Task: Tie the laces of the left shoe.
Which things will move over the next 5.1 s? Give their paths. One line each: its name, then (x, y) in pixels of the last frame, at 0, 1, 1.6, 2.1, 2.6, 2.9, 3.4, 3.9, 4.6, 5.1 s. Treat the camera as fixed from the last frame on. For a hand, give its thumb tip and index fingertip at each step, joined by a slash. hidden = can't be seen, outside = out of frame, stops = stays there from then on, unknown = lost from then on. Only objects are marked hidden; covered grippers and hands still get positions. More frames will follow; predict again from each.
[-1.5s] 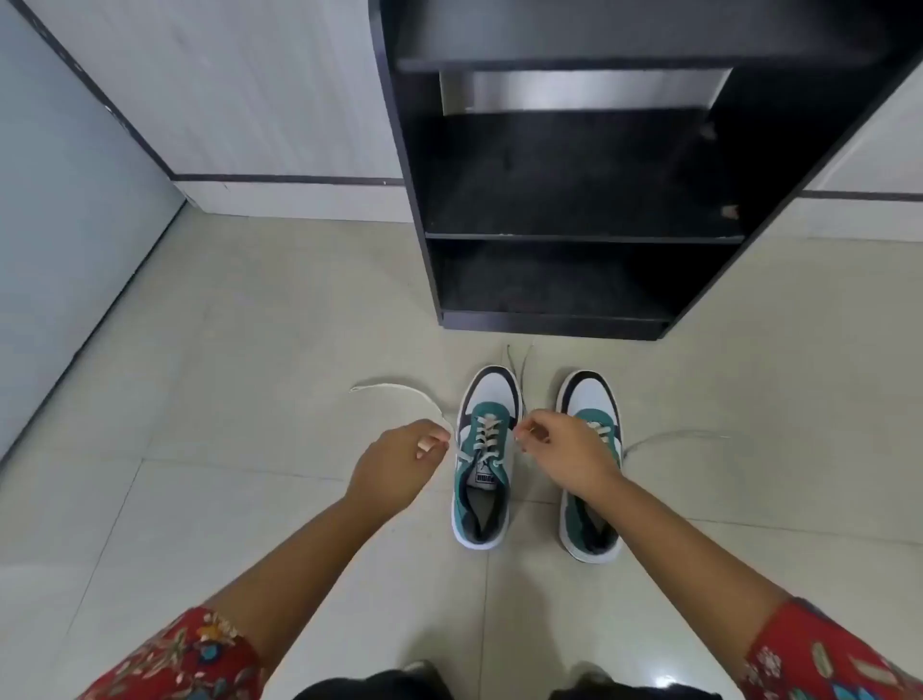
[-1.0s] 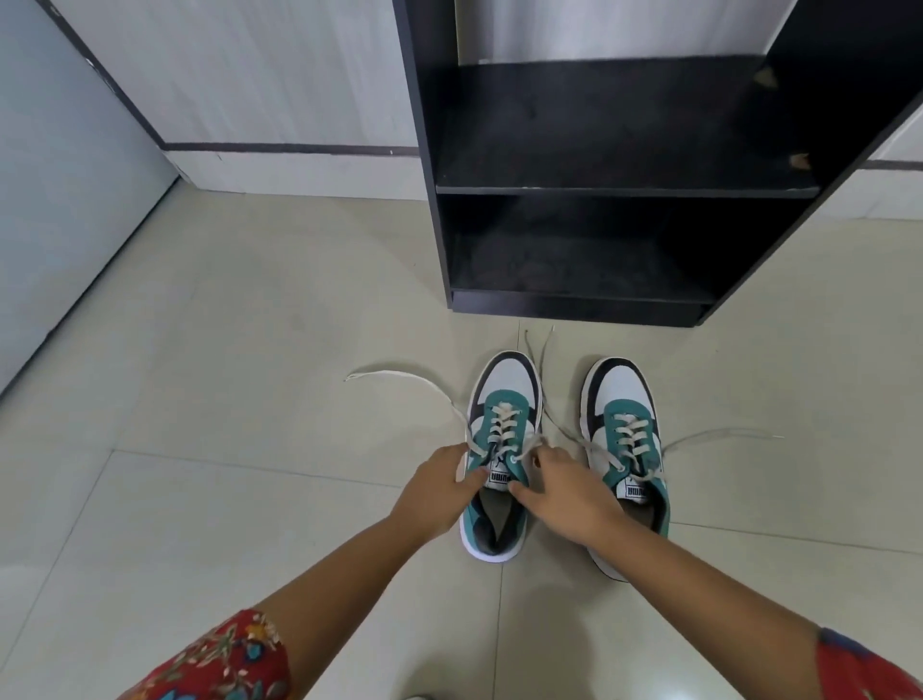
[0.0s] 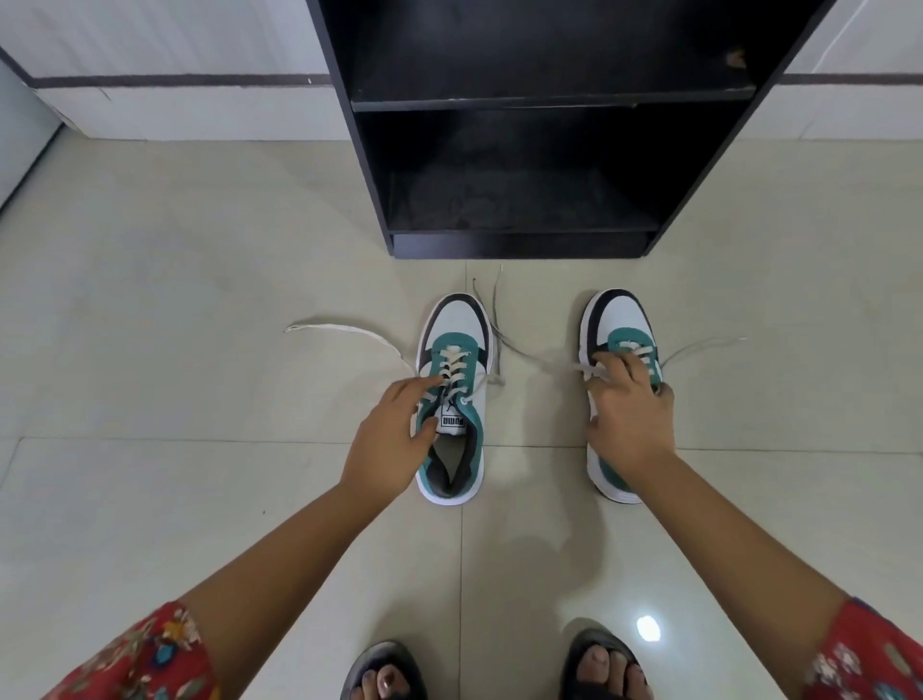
left hand: (433, 413)/(440, 374) (392, 385)/(394, 393) (402, 396)/(411, 414) (445, 361)/(469, 347) (453, 362)/(451, 368) (425, 346)/(388, 358) (471, 398)/(466, 364) (448, 388)/(455, 378) (456, 375)/(457, 382) (453, 373)/(452, 388)
right hand: (607, 420)/(594, 388) (517, 396)/(527, 400) (505, 382)/(522, 409) (467, 391)/(442, 391) (466, 354)/(449, 372) (462, 362)/(459, 365) (455, 372)/(450, 379) (502, 259)/(488, 259) (445, 409)/(457, 397) (512, 341)/(539, 373)

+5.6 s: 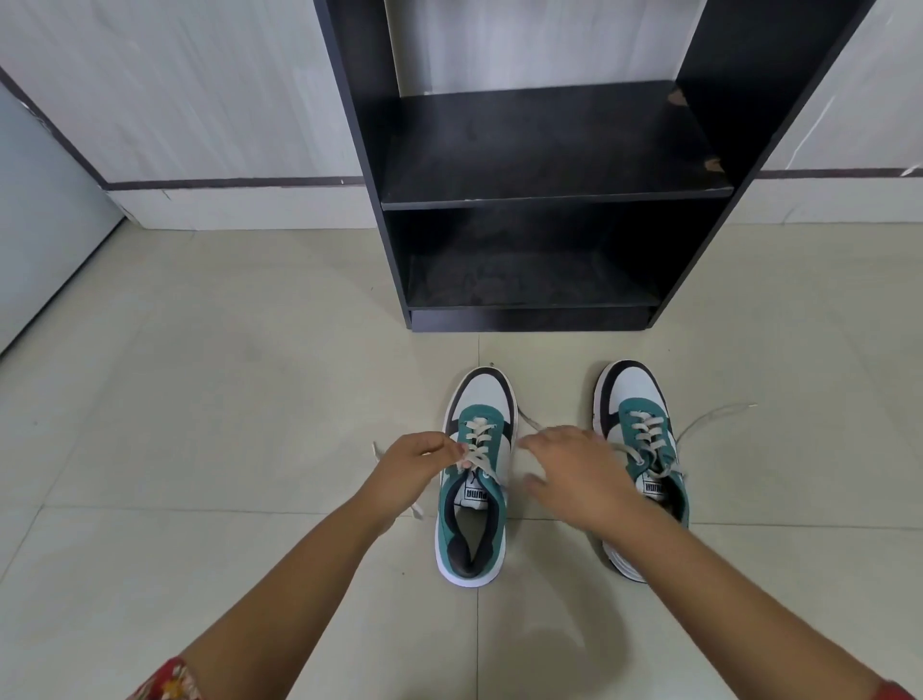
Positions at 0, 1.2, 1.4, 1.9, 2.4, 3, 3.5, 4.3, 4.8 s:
left hand: (466, 444)/(469, 464) (424, 477)/(432, 486) (424, 448)/(447, 467) (452, 441)/(482, 440) (471, 445)/(473, 448) (463, 453)/(461, 453) (454, 451)/(452, 451) (425, 441)/(414, 442) (445, 444)/(437, 444)
right hand: (522, 473)/(517, 446) (535, 494)/(537, 505) (521, 445)/(506, 463) (494, 442)/(477, 433) (481, 453)/(486, 441) (476, 430)/(476, 452) (489, 424)/(476, 449) (518, 471)/(521, 502) (459, 493)/(460, 450)

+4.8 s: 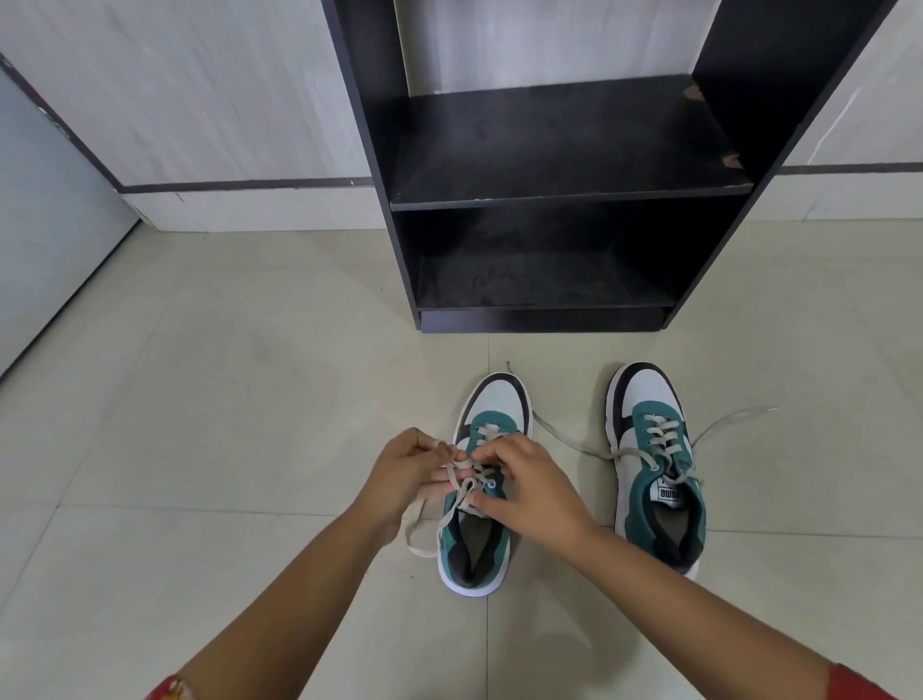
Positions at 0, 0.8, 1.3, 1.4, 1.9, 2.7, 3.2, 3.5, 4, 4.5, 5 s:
teal and white lace-up sneaker: (482, 485) (482, 485) (480, 486) (480, 484) (480, 484) (479, 485) (479, 486) (481, 486) (477, 492) (463, 478) (442, 459)
left hand: (454, 448)/(446, 448) (428, 471)/(431, 486) (437, 422)/(446, 443) (450, 431)/(467, 444) (478, 450)/(478, 453) (451, 456)/(468, 450) (472, 466)/(460, 464) (427, 455)/(427, 460) (413, 463)/(409, 468) (445, 486)/(439, 444) (440, 470)/(426, 406)
right hand: (468, 498)/(469, 454) (518, 492)/(521, 482) (495, 431)/(485, 456) (491, 438)/(475, 453) (479, 461)/(477, 453) (485, 436)/(474, 438) (478, 473)/(488, 488) (517, 485)/(540, 523) (529, 489)/(548, 509) (488, 514)/(487, 477) (605, 472)/(591, 460)

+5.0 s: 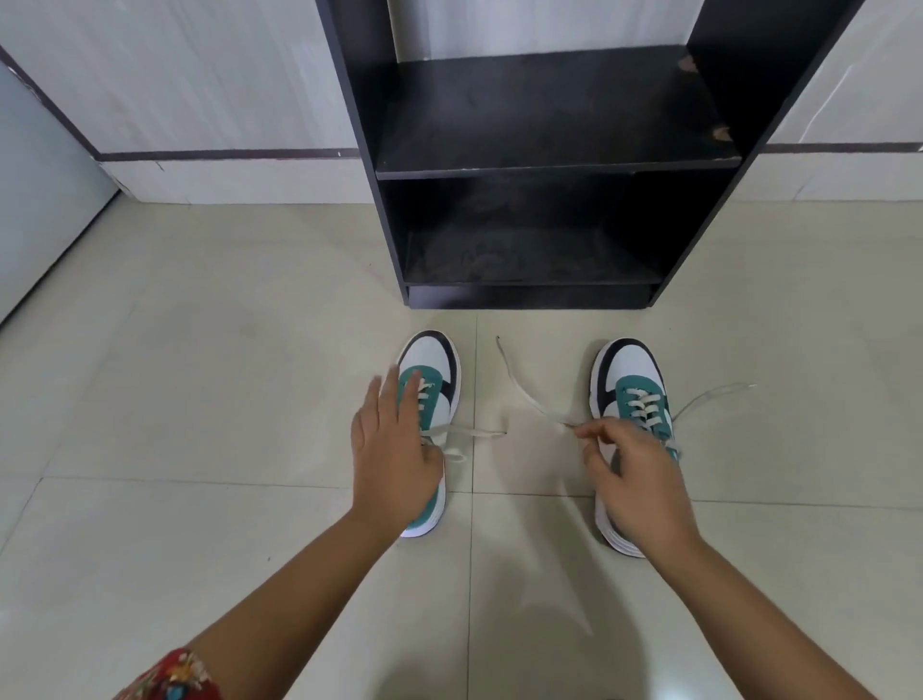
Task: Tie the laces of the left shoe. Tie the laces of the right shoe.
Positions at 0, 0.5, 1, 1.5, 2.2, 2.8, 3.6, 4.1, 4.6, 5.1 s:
teal and white lace-up sneaker: (636, 443) (609, 446) (578, 452) (583, 452) (578, 450) (578, 453) (601, 451) (581, 455) stops
left hand: (427, 442)/(413, 379) (525, 476)/(540, 471) (536, 440)/(556, 400) (572, 436)/(569, 432) (499, 428)/(498, 436) (516, 419)/(512, 403) (576, 327)/(595, 344) (566, 421)/(551, 435) (558, 406)/(582, 416) (585, 399)/(571, 423)
right hand: (589, 443)/(575, 432) (622, 489)/(641, 453) (594, 473)/(612, 474) (598, 453)/(612, 461) (644, 461)/(664, 479) (650, 444)/(652, 439) (671, 352)/(646, 362) (621, 434)/(610, 460) (613, 445)/(610, 451) (613, 442)/(601, 451)

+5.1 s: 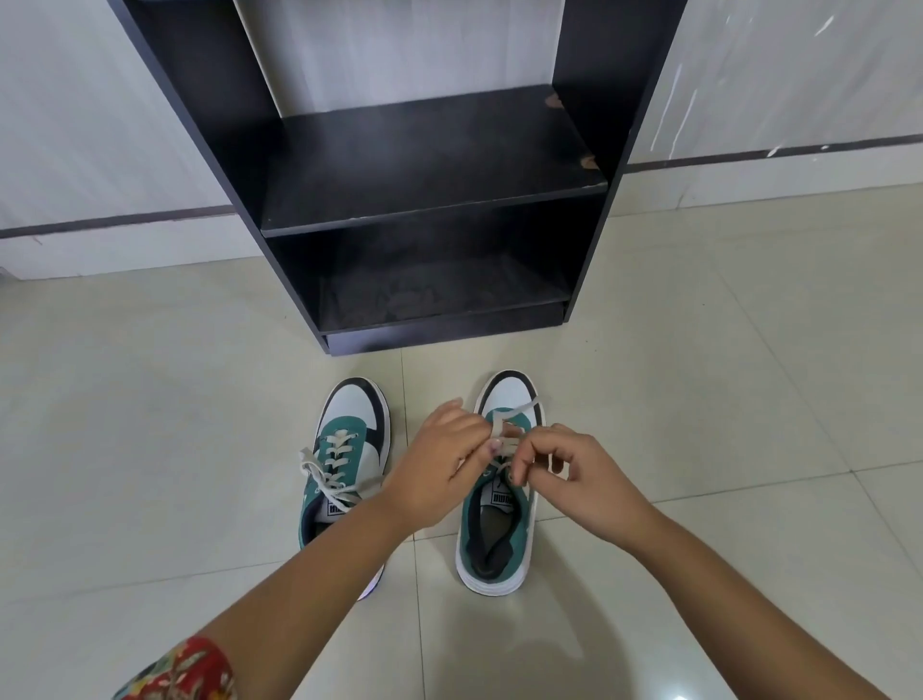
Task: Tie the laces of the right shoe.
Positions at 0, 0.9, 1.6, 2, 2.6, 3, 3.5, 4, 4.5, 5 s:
left hand: (496, 431)/(487, 457) (489, 450)/(500, 472) (497, 471)/(512, 493) (439, 397)/(447, 391) (467, 485)/(491, 431) (465, 457)/(473, 434) (422, 496)/(411, 477) (481, 470)/(479, 470) (478, 471)/(477, 473) (468, 471)/(465, 482)
right hand: (525, 471)/(513, 483) (505, 453)/(508, 454) (521, 451)/(525, 444) (541, 421)/(556, 445) (529, 482)/(535, 459) (530, 465)/(538, 466) (600, 475)/(613, 492) (529, 473)/(534, 478) (528, 470)/(529, 476) (540, 478)/(536, 496)

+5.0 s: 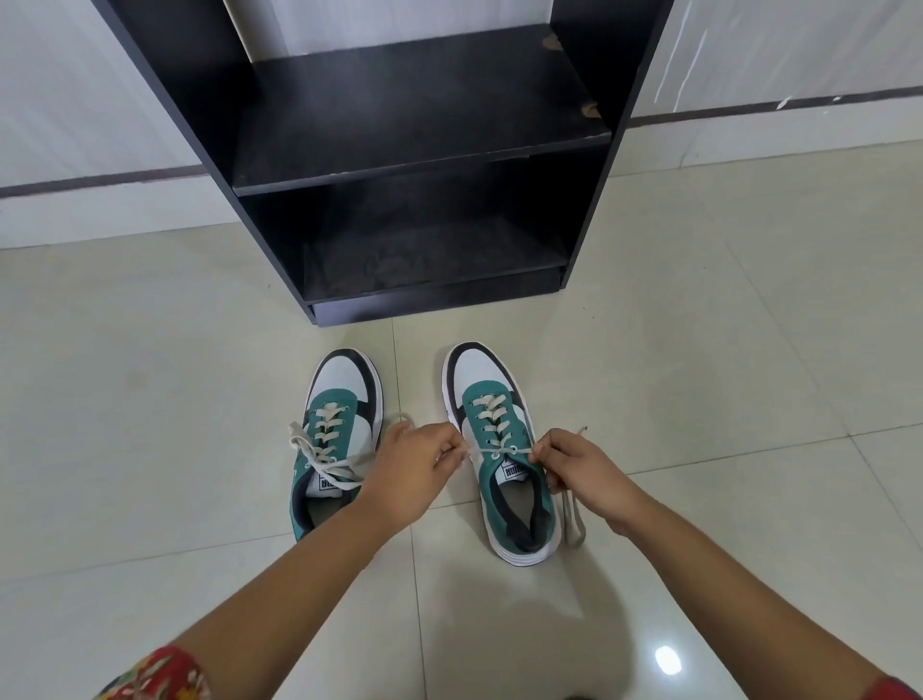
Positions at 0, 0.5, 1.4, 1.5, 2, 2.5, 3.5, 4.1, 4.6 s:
left hand: (463, 442)/(460, 453) (464, 404)/(489, 410) (487, 427)/(487, 428) (486, 428)/(486, 429) (479, 440)/(475, 440) (491, 454)/(475, 439) (439, 439)/(454, 439) (432, 440)/(440, 443) (372, 464)/(347, 436)
right hand: (537, 447)/(533, 465) (519, 402)/(501, 415) (493, 431)/(495, 422) (495, 422)/(497, 421) (498, 429)/(491, 438) (515, 404)/(511, 449) (550, 433)/(553, 456) (560, 439)/(569, 452) (504, 502)/(515, 496)

